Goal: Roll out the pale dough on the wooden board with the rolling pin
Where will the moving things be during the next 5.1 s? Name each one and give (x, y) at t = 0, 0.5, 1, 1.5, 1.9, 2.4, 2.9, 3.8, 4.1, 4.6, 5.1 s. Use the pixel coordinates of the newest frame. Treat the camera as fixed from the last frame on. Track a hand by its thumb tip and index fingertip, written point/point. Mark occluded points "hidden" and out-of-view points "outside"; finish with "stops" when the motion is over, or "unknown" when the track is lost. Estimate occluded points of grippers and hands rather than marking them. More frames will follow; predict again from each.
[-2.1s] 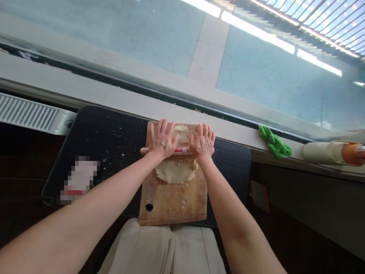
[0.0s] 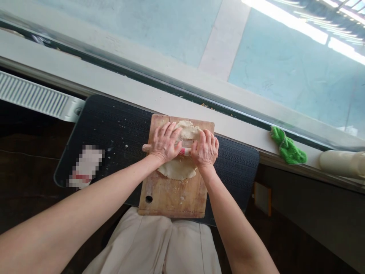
wooden rolling pin with red label: (179, 151) (180, 150) (180, 150) (180, 150) (179, 150) (179, 150) (180, 150) (178, 151) (178, 148) (172, 174) (182, 145)
right hand: (197, 142)/(201, 130) (198, 142)/(201, 130) (198, 141)/(201, 130) (198, 142)/(201, 131) (198, 141)/(200, 131) (198, 142)/(201, 131) (199, 142)/(201, 131) (197, 142)/(200, 134) (196, 143)/(201, 134) (190, 185)/(190, 178) (198, 146)/(206, 137)

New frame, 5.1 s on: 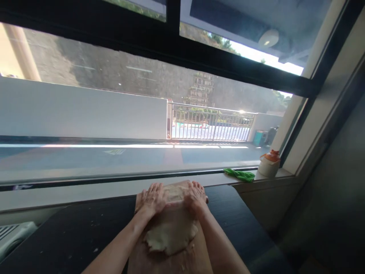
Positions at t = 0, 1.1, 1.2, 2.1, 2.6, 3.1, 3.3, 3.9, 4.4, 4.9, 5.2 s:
wooden rolling pin with red label: (173, 204) (175, 207) (176, 203) (156, 221) (142, 235) (137, 235) (145, 251) (165, 227) (169, 224) (170, 224) (172, 215)
pale sheet of dough: (171, 221) (171, 221) (171, 221) (152, 250) (150, 255) (152, 244) (154, 241) (156, 246) (158, 247) (157, 247) (155, 246)
wooden cutting board with hole: (170, 236) (170, 236) (170, 236) outside outside (169, 270) (170, 243) (172, 246) stops
right hand: (186, 190)/(189, 183) (182, 191)/(185, 184) (182, 191)/(185, 184) (197, 247)/(192, 235) outside outside (227, 251)/(211, 247) (170, 234)/(169, 226) (169, 231)/(172, 224) (169, 232)/(172, 224) (171, 225)/(173, 219)

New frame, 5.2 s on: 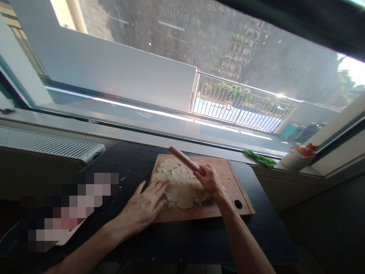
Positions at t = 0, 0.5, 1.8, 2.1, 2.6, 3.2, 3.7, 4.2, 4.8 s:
wooden rolling pin with red label: (195, 167) (185, 167) (186, 184) (180, 182) (180, 182) (180, 182) (180, 182) (184, 165) (181, 177)
left hand: (166, 192)/(169, 180) (176, 158)/(173, 152) (175, 176)/(178, 170) (174, 163)/(170, 165) (177, 164)/(173, 164) (176, 164)/(175, 169) (170, 167)/(169, 171) (174, 154)/(172, 159) (177, 161)/(175, 153)
right hand: (194, 173)/(195, 171) (191, 161)/(196, 156) (208, 166)/(204, 169) (189, 167)/(188, 165) (181, 161)/(183, 162) (181, 163)/(180, 164) (183, 169)/(181, 171) (189, 173)/(189, 172) (183, 171)/(187, 163)

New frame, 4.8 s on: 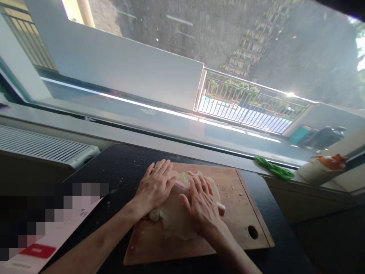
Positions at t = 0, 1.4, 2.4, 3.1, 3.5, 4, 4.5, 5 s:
wooden rolling pin with red label: (182, 190) (186, 175) (183, 181) (186, 167) (184, 171) (184, 188) (181, 202) (181, 207)
left hand: (179, 170)/(177, 160) (181, 161)/(179, 155) (184, 164)/(181, 157) (186, 157)/(184, 155) (185, 164)/(182, 160) (181, 184)/(181, 172) (173, 201)/(178, 185) (156, 225)/(169, 203)
right hand: (185, 185)/(191, 172) (194, 169)/(199, 163) (196, 166)/(199, 159) (199, 155)/(204, 149) (200, 162)/(206, 156) (201, 190)/(205, 176) (198, 212)/(203, 191) (200, 234)/(199, 210)

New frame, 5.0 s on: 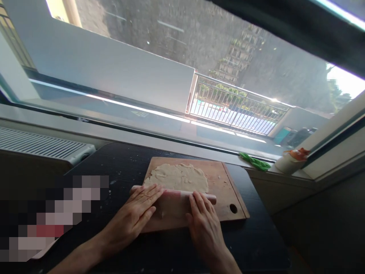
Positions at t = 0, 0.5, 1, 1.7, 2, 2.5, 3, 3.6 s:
wooden rolling pin with red label: (173, 195) (176, 194) (181, 207) (183, 175) (184, 169) stops
left hand: (153, 209)/(163, 191) (166, 215)/(165, 218) (171, 188)/(172, 179) (174, 170)/(174, 166) (175, 166)/(174, 163) (175, 165)/(173, 162) (176, 168)/(175, 163) (177, 168)/(178, 163)
right hand: (190, 214)/(189, 197) (192, 196)/(190, 194) (194, 198)/(195, 196) (187, 166)/(189, 162) (186, 162)/(189, 161) (188, 160)/(191, 158) (187, 164)/(190, 160) (195, 164)/(196, 162)

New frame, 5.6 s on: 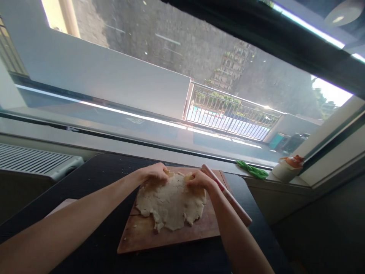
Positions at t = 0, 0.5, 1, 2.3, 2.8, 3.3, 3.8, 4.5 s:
wooden rolling pin with red label: (225, 192) (225, 192) hidden (226, 194) (226, 192) (175, 195) (175, 207) (178, 197)
pale sheet of dough: (172, 199) (173, 200) (182, 156) (174, 200) stops
left hand: (168, 183)/(166, 181) (171, 185)/(171, 185) (176, 162)/(179, 162) (200, 231)/(204, 219) (145, 228)/(152, 211) (164, 187)/(166, 177) (157, 203)/(160, 192) (168, 187)/(167, 178)

